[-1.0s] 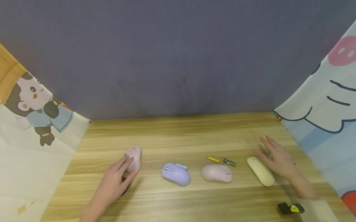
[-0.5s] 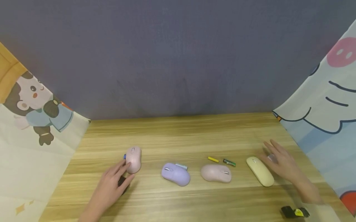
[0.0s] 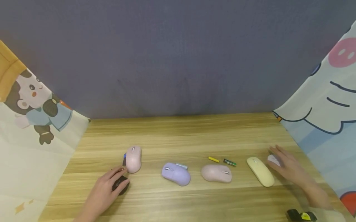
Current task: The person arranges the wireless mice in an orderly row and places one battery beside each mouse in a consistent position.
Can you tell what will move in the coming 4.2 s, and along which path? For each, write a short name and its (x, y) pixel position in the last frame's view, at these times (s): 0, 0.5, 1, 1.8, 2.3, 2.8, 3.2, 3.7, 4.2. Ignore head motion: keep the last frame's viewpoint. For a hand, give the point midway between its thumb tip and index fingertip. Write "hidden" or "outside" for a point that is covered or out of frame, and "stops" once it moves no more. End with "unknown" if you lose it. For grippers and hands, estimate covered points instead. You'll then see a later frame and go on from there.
white wireless mouse: (277, 162) (277, 163) (278, 163) (277, 162) (275, 157) (266, 147) (259, 143) (254, 138) (249, 135)
right hand: (273, 156) (275, 160) (278, 163) (276, 163) (274, 156) (264, 147) (258, 142) (253, 138) (248, 134)

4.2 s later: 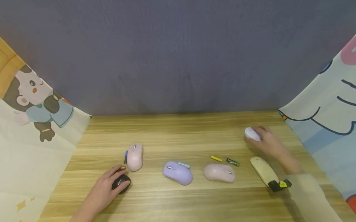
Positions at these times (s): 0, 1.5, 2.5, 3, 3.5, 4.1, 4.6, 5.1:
white wireless mouse: (253, 134) (237, 126) (236, 123) (236, 123) (236, 132) (236, 132) (237, 134) (237, 135)
right hand: (253, 134) (236, 123) (236, 120) (235, 120) (236, 128) (236, 129) (237, 129) (246, 125)

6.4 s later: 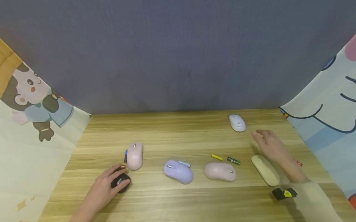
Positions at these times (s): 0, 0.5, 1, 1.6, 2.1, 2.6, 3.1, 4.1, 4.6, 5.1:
pale yellow wireless mouse: (265, 170) (265, 170) (265, 170) (265, 170) (265, 170) (265, 170) (261, 163) (242, 144) (232, 138) (223, 131)
right hand: (259, 133) (259, 140) (258, 147) (257, 157) (257, 163) (258, 164) (255, 157) (237, 137) (228, 132) (220, 124)

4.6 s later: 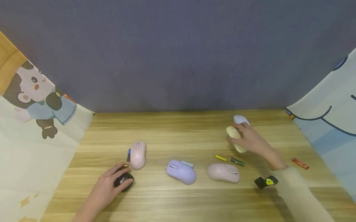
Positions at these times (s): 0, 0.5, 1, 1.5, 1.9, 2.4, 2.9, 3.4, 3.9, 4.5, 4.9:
pale yellow wireless mouse: (236, 139) (227, 132) (220, 128) (212, 126) (209, 125) (207, 125) (205, 125) stops
right hand: (232, 132) (225, 125) (218, 121) (210, 119) (207, 118) (205, 118) stops

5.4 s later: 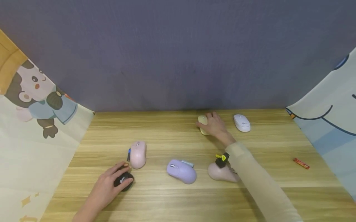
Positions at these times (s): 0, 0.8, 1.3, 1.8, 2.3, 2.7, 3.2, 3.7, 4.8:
black wireless mouse: (123, 181) (123, 181) (123, 181) (123, 181) (123, 181) (122, 181) (120, 184) (113, 188) (110, 184)
left hand: (131, 176) (131, 176) (131, 176) (130, 176) (130, 176) (129, 177) (127, 183) (122, 184) (117, 182)
right hand: (204, 119) (206, 122) (207, 129) (210, 138) (212, 151) (216, 161) (217, 167) unknown

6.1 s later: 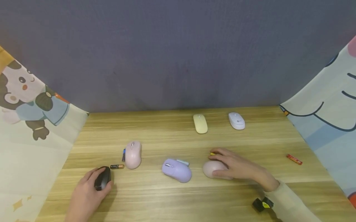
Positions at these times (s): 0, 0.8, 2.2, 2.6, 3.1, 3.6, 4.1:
black wireless mouse: (102, 179) (115, 156) (149, 127) (154, 124) (161, 123) stops
left hand: (108, 177) (121, 156) (153, 127) (157, 124) (164, 122) stops

